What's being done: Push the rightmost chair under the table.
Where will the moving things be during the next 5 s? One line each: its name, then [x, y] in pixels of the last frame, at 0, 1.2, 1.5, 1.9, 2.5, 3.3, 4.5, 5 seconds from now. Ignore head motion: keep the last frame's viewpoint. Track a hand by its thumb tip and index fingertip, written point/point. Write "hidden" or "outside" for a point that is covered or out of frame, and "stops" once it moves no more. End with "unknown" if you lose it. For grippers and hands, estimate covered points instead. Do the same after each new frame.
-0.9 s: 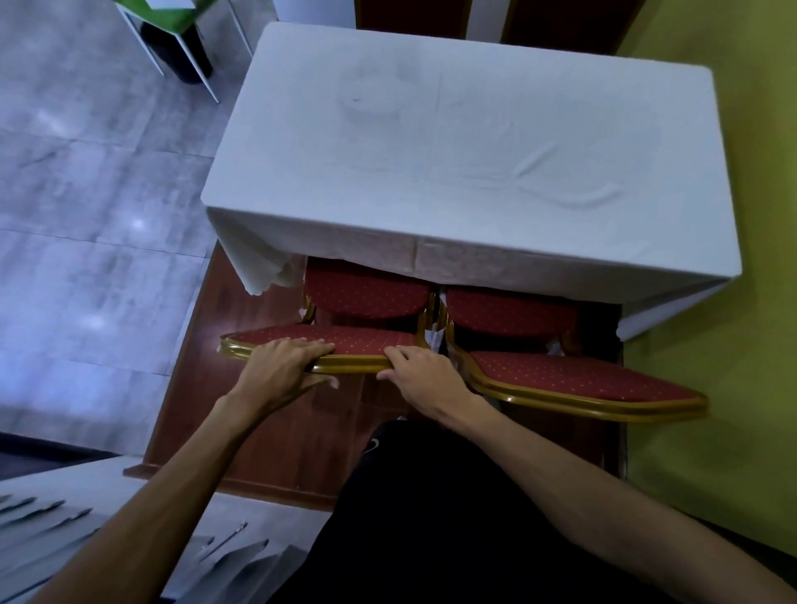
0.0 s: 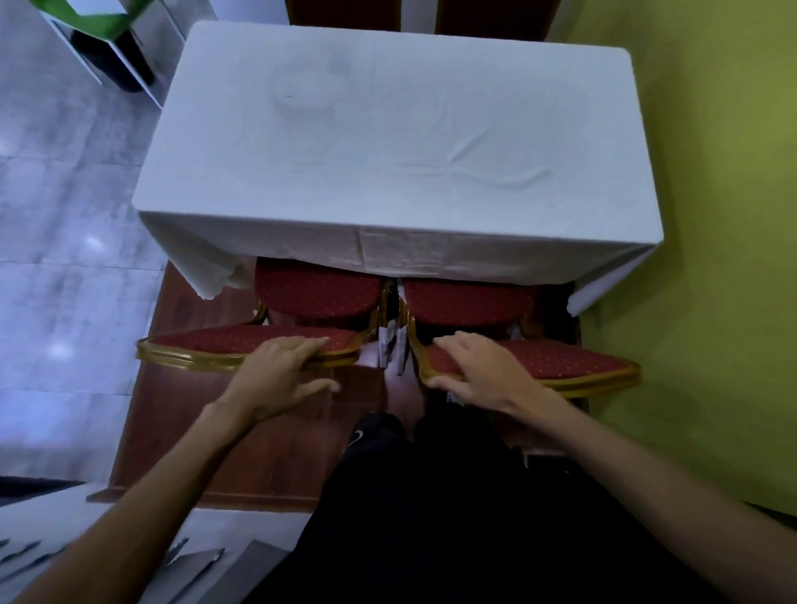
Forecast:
red padded chair with gold frame: [504, 345] [493, 359] [492, 358] [495, 359] [493, 356] [497, 358] [495, 361] [490, 359]
left hand: [339, 387]/[327, 339] [465, 401]/[458, 367] [470, 401]/[462, 369] [425, 388]/[414, 345] [276, 378]/[262, 347] [277, 390]/[263, 355] [311, 391]/[310, 351] [292, 391]/[312, 355]
right hand: [429, 381]/[436, 339] [523, 408]/[536, 379] [528, 410]/[540, 379] [492, 408]/[502, 364] [436, 394]/[454, 372] [447, 393]/[463, 370] [427, 385]/[459, 386] [398, 365]/[430, 387]

